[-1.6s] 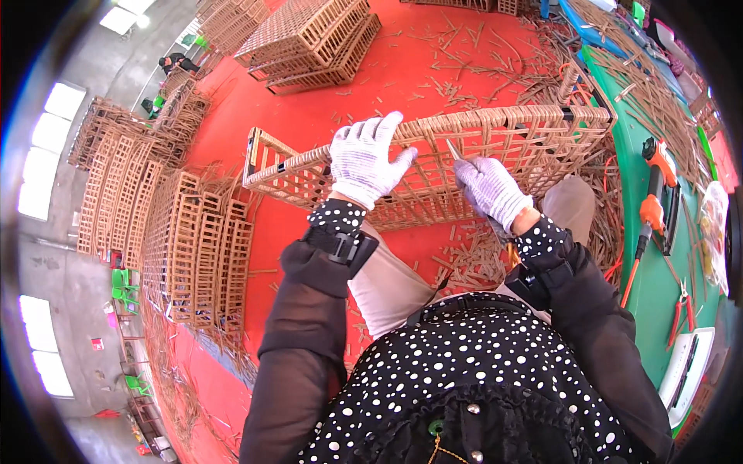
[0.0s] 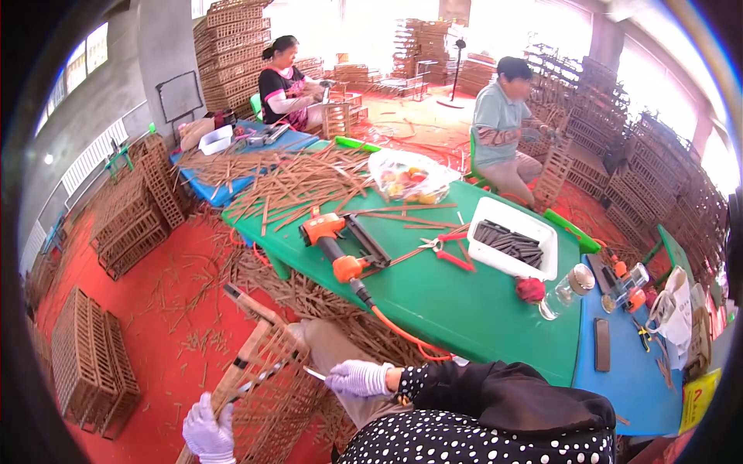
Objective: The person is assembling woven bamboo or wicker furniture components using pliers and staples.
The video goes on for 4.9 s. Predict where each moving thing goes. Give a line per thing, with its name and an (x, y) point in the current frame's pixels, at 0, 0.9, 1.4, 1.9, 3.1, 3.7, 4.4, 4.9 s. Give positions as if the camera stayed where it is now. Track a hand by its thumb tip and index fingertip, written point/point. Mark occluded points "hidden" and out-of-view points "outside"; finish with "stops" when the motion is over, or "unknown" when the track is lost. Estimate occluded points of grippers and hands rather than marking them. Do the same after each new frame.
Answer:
woven wicker lattice panel: (269, 397) (248, 423) (251, 417) (253, 425) (247, 424) (225, 433) (234, 430) (235, 435)
metal weaving blade with orange loop: (327, 378) (318, 405) (319, 409) (321, 414) (319, 412) (309, 407) (296, 403) (282, 407)
right hand: (326, 380)/(335, 389) (318, 407)/(328, 411) (318, 413)/(333, 416) (320, 417)/(334, 417) (315, 414)/(329, 420) (303, 409)/(319, 419) (277, 401)/(296, 412) (259, 398)/(271, 408)

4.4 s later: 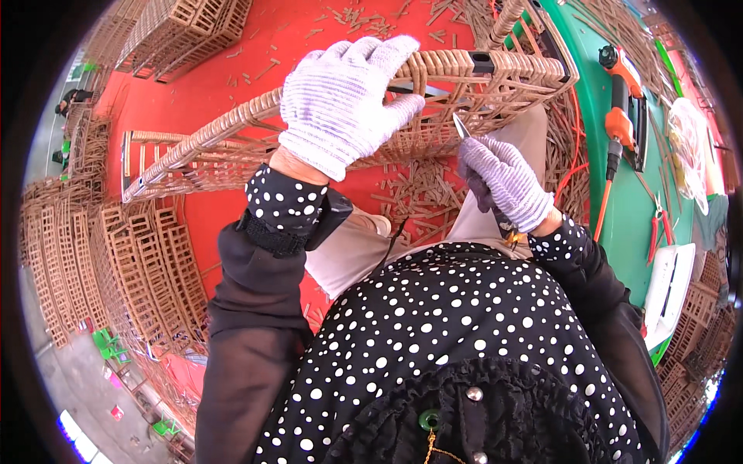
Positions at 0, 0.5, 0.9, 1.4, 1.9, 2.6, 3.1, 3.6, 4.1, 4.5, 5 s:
woven wicker lattice panel: (366, 130) (359, 135) (367, 137) (360, 136) (366, 123) (295, 154) (265, 160) (296, 102) (274, 112) (288, 129) (241, 142)
metal weaving blade with orange loop: (479, 172) (480, 167) (497, 131) (534, 183) (537, 150) (500, 161) (507, 151) (532, 76) (523, 91) (517, 107) (499, 65)
left hand: (415, 102)/(412, 45) (427, 102)/(407, 57) (431, 94)/(405, 58) (488, 108)/(489, 59) (481, 101)/(478, 53) (440, 139)/(444, 92) (464, 147)/(473, 108) (461, 71)/(480, 19) (460, 66)/(453, 42) (491, 97)/(450, 61) (411, 52)/(391, 31)
right hand: (461, 147)/(463, 177) (464, 127)/(460, 152) (486, 122)/(483, 126) (528, 146)/(515, 167) (535, 150)/(531, 158) (478, 102)/(475, 118) (480, 109)/(477, 121) (500, 35)/(508, 65) (492, 28)/(483, 49) (498, 50)/(491, 62) (474, 28)/(469, 32)

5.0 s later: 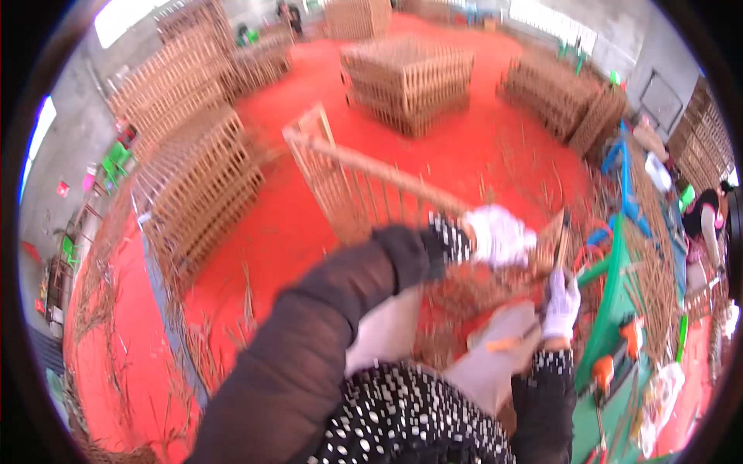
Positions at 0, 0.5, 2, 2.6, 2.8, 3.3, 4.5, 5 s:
woven wicker lattice panel: (401, 220) (454, 218) (493, 259) (501, 275) (569, 307) stops
metal weaving blade with orange loop: (555, 299) hidden (621, 421) (623, 449) (620, 457) (643, 442) (578, 426) (605, 448)
left hand: (521, 263)/(521, 245) (547, 259)/(544, 239) (518, 222)/(508, 197) (514, 204)/(517, 189) (598, 226)/(595, 186) unknown
right hand: (558, 271)/(554, 271) (481, 380)/(470, 378) (613, 423)/(627, 413) (611, 450)/(623, 450) (613, 455)/(625, 457) (638, 438)/(653, 431) (565, 433)/(580, 425) (596, 448)/(606, 448)

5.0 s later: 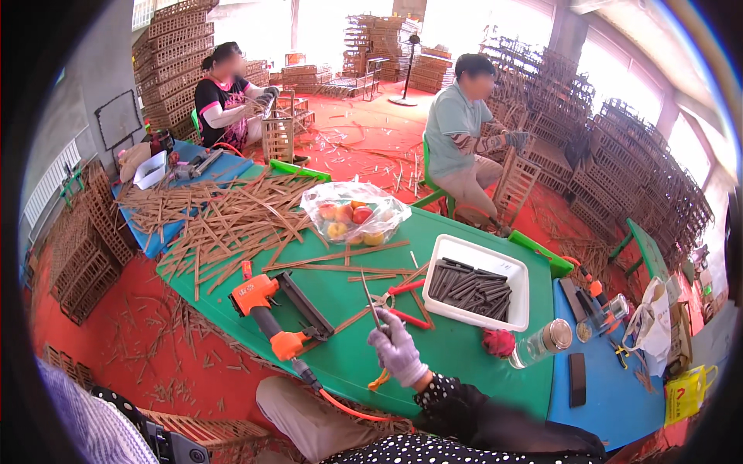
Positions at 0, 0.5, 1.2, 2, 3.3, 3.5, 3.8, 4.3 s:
woven wicker lattice panel: (215, 438) (215, 438) (215, 438) outside outside outside (145, 444) (163, 439)
metal weaving blade with orange loop: (376, 317) (389, 271) (406, 312) (305, 368) (172, 415) (174, 440) (164, 408) (156, 365)
left hand: (261, 453)/(178, 371) (280, 461)/(219, 410) (293, 461)/(245, 425) (182, 453)/(147, 442) unknown
right hand: (373, 334)/(377, 311) (389, 283)/(389, 268) (405, 322)/(405, 307) (314, 379)/(309, 377) (189, 442)/(192, 436) outside/(182, 450) (164, 436)/(171, 429) (150, 383)/(154, 379)

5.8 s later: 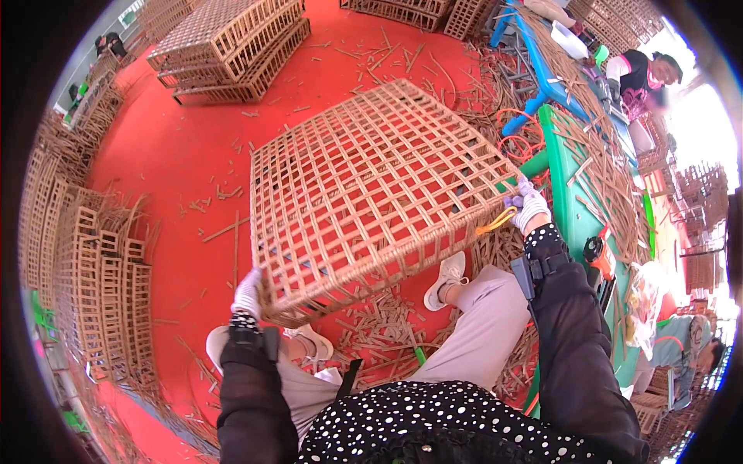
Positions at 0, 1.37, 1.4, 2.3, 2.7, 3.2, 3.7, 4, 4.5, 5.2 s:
woven wicker lattice panel: (371, 191) (272, 273) (276, 286) (327, 259) (327, 245) (404, 240) stops
metal weaving blade with orange loop: (519, 189) (429, 288) (423, 283) (421, 299) (394, 317) (479, 274) (673, 234) (660, 274) (648, 270) hidden
left hand: (254, 265)/(266, 268) (217, 341)/(229, 329) (217, 349)/(230, 338) (246, 316)/(250, 323) (234, 325)/(231, 332) (181, 247)/(165, 232) unknown
right hand: (522, 177)/(521, 183) (406, 331)/(401, 319) (412, 321)/(407, 310) (412, 306)/(404, 307) (395, 325)/(400, 320) (474, 281)/(453, 287) (677, 227)/(667, 223) (661, 272)/(655, 266) (651, 269)/(644, 264) (532, 329)/(524, 324)

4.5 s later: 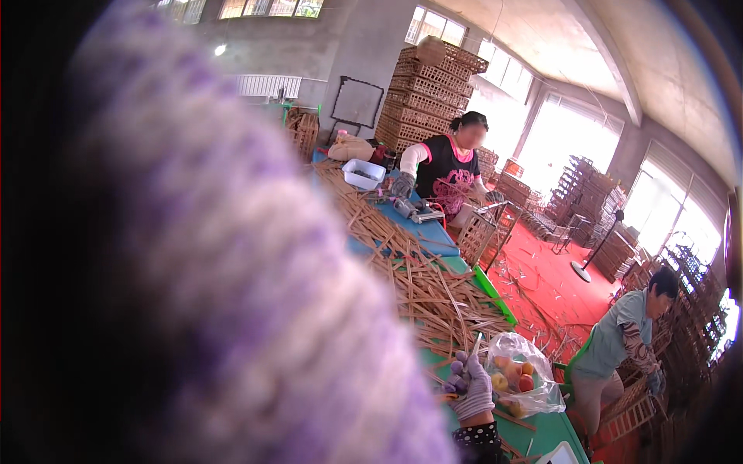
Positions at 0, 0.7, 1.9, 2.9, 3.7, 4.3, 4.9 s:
woven wicker lattice panel: (197, 419) (197, 419) (197, 419) (197, 419) (223, 408) (153, 424) (140, 444)
metal weaving blade with orange loop: (474, 357) hidden (329, 462) outside outside (267, 449) outside
right hand: (477, 353)/(464, 356) outside outside outside outside outside/(265, 457) outside/(226, 455)

